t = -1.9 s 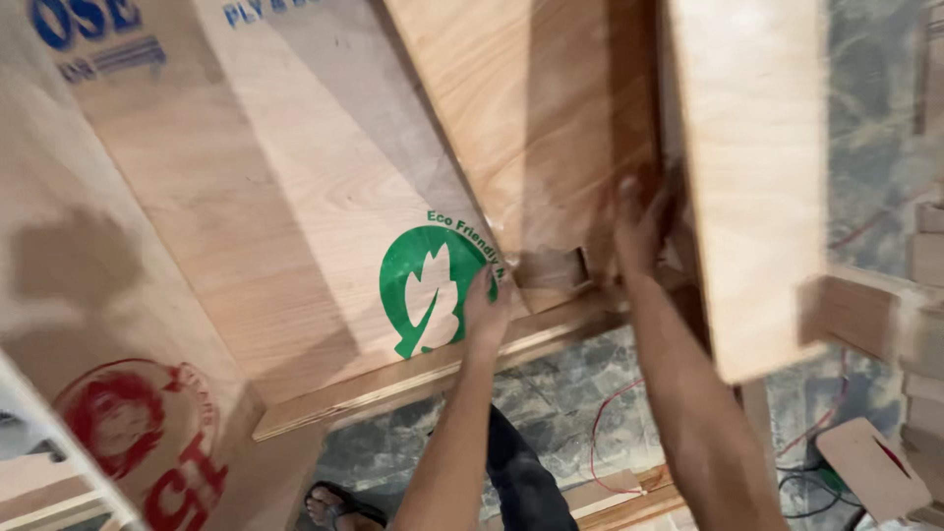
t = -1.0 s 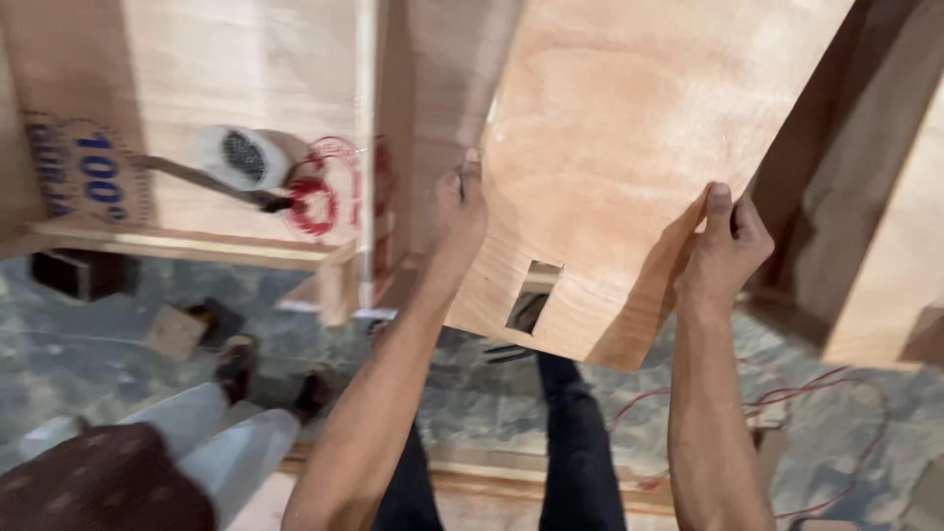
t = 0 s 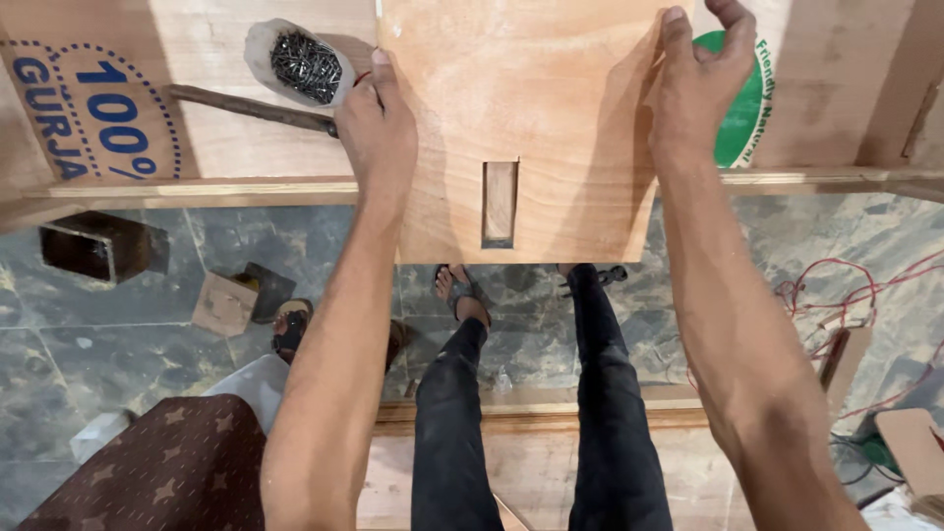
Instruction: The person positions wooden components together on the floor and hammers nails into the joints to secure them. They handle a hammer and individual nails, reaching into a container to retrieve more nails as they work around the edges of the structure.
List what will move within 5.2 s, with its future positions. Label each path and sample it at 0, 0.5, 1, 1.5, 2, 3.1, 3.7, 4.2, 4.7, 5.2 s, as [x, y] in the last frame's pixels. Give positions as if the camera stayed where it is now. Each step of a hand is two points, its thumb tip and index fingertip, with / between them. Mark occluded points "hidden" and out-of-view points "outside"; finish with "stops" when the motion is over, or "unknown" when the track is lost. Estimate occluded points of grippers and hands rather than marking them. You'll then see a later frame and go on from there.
plywood panel with rectangular slot: [524, 81] [514, 86] [512, 81] [515, 80] [520, 33] [519, 20] [512, 119] [524, 208] [518, 217] [521, 217]
left hand: [382, 50]/[400, 93] [388, 47]/[403, 85] [387, 53]/[404, 84] [390, 52]/[410, 93] [392, 53]/[399, 89] [393, 48]/[408, 83] [393, 227]/[387, 200] [416, 230]/[412, 209] stops
right hand: [677, 11]/outside [660, 5]/outside [648, 9]/outside [647, 12]/outside [641, 13]/[674, 2] [641, 10]/[669, 0] [669, 198]/[675, 182] [613, 224]/[626, 211] [614, 226]/[615, 222] [614, 229]/[613, 228]

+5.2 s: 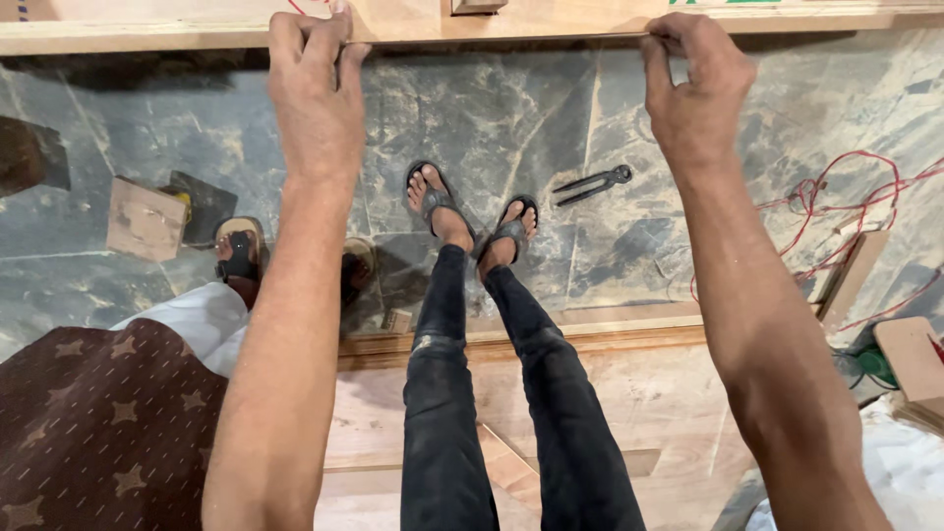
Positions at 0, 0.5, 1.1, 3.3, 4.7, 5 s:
plywood panel with rectangular slot: [516, 18] [524, 13] [524, 16] hidden outside outside
right hand: [653, 36]/[655, 28] [651, 38]/[657, 35] [642, 42]/[657, 40] [684, 134]/[735, 96] [249, 82]/outside outside

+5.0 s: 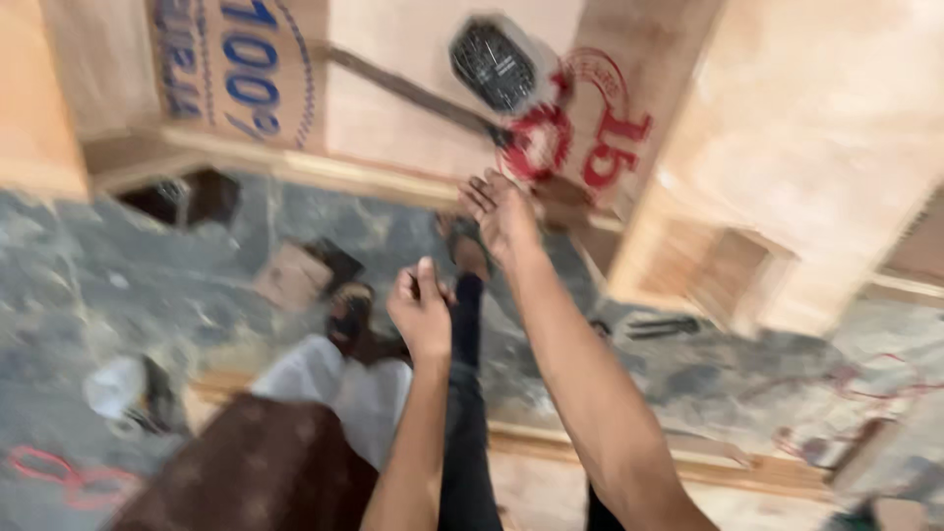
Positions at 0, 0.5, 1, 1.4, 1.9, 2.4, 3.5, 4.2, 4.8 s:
ball-peen hammer: [425, 99] [466, 126] [598, 333] [665, 416] [592, 325] [608, 320] [679, 365] [707, 372] [717, 362]
plastic container of nails: [501, 65] [501, 65] [495, 76] [479, 106] [467, 157] stops
small steel nail: hidden hidden hidden hidden hidden hidden [607, 298] [635, 302] [636, 303]
left hand: [426, 257]/[435, 274] [381, 39]/[392, 37] [465, 96]/[469, 113] [460, 129]/[469, 136] [457, 136]/[446, 116] [457, 86]/[457, 81] [600, 314]/[608, 306] [630, 315]/[634, 309] [628, 315]/[631, 313]
right hand: [494, 172]/[485, 166] [515, 146]/[508, 146] [580, 349]/[613, 300] [645, 435]/[661, 385] [591, 354]/[597, 342] [599, 347]/[608, 340] [651, 382]/[660, 368] [676, 387]/[687, 375] [694, 391]/[719, 378]

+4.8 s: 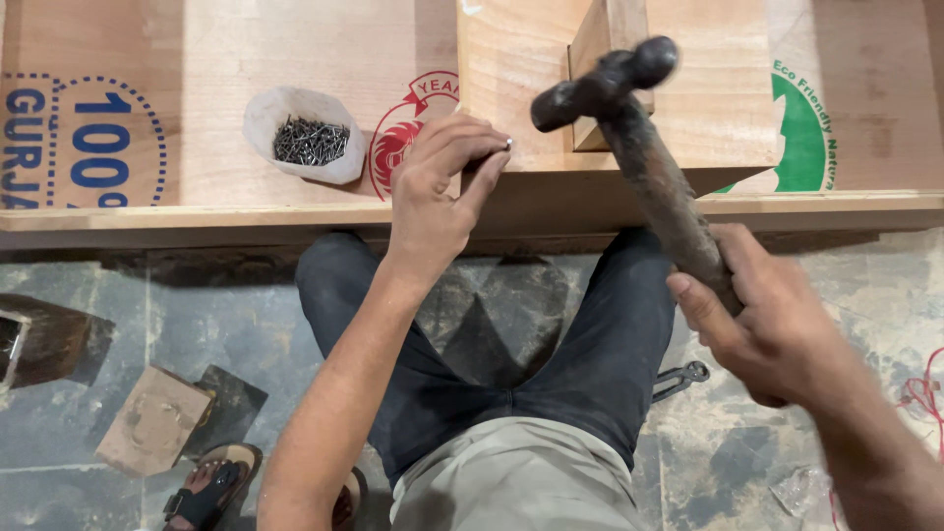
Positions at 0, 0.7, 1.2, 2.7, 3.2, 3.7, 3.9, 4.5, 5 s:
ball-peen hammer: [664, 192] [706, 148] [621, 191] [790, 195] [753, 193] [683, 187] [676, 183] [674, 146] [905, 127]
left hand: [501, 157]/[499, 147] [502, 162]/[498, 153] [503, 160]/[500, 148] [445, 167]/[414, 125] [462, 63]/[453, 42] [477, 174]/[459, 136] [476, 177]/[471, 150] stops
right hand: [673, 282]/[697, 253] [704, 265]/[748, 236] [673, 286]/[711, 259] [738, 286]/[743, 260] [717, 271]/[719, 253] [694, 279]/[716, 234] [688, 272]/[716, 236] [714, 244]/[752, 222] [722, 252]/[760, 221]

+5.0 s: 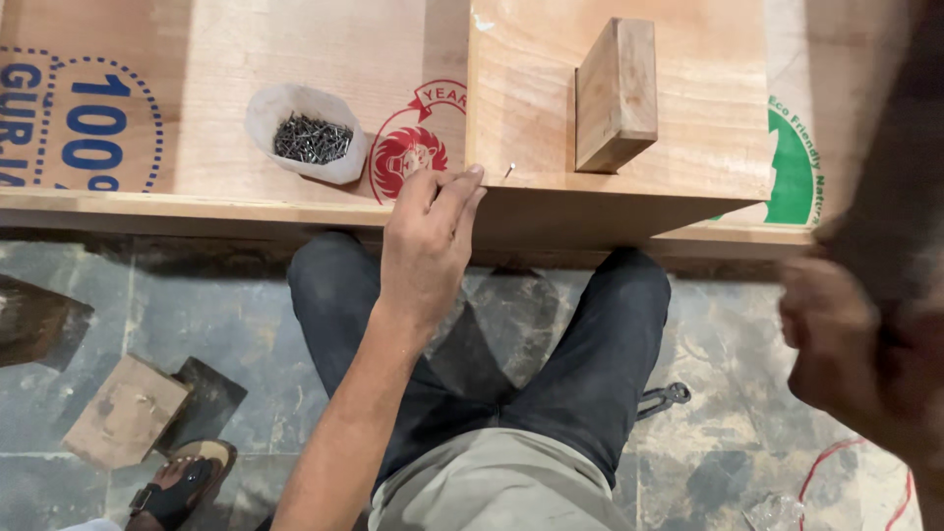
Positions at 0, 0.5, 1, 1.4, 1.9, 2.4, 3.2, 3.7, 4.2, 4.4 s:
ball-peen hammer: [892, 177] [609, 216] [646, 207] [708, 201] [599, 226] [783, 234] [605, 218] [824, 324] [864, 323] [894, 321]
left hand: [479, 196]/[478, 170] [478, 193]/[477, 168] [473, 193]/[474, 173] [461, 189]/[451, 157] [450, 211]/[432, 176] [435, 207]/[418, 162] [471, 201]/[465, 149] [499, 200]/[509, 107] [612, 200]/[562, 100] [653, 215]/[575, 101]
right hand: [713, 283]/[751, 256] [681, 296]/[707, 286] [674, 300]/[699, 271] [674, 312]/[687, 293] [656, 292]/[672, 276] [658, 308]/[662, 297] [617, 292]/[638, 263] [780, 325]/[788, 321] [821, 333]/[824, 332] [834, 341]/[841, 341]

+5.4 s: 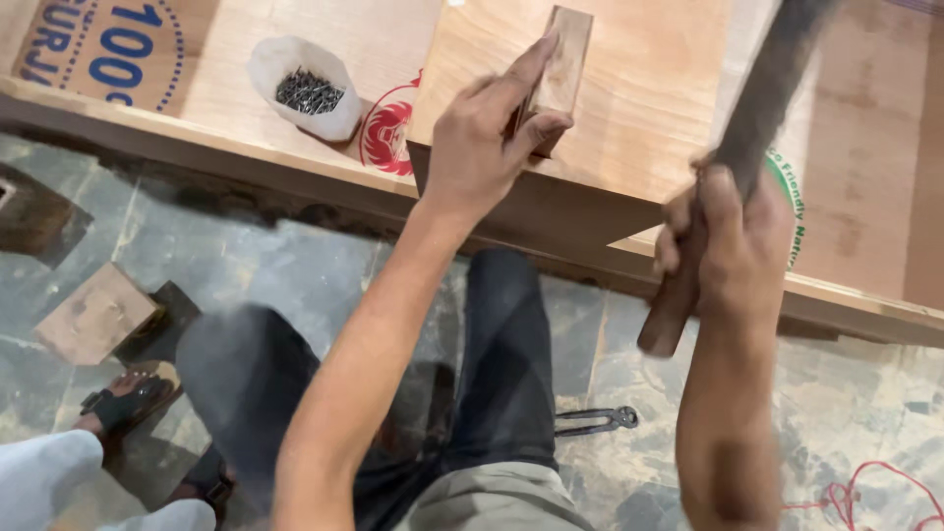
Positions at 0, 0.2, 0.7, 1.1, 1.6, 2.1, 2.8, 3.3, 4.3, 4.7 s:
ball-peen hammer: [752, 125] [698, 93] [656, 101] [719, 158] [851, 261] [807, 238] [774, 217] [882, 227] [835, 236] [817, 246]
left hand: [566, 128]/[541, 40] [502, 146]/[477, 63] [477, 62]/[443, 2] [628, 252]/[646, 185] [661, 207]/[609, 137] [614, 192]/[519, 116] [527, 167]/[488, 113] unknown
right hand: [716, 167]/[702, 165] [688, 40]/[676, 52] [632, 30]/[629, 51] [708, 75]/[697, 94] [829, 263]/[809, 249] [782, 250]/[764, 238] [748, 233]/[733, 221] [844, 253]/[817, 237] [798, 282]/[778, 263] [786, 282]/[766, 265]

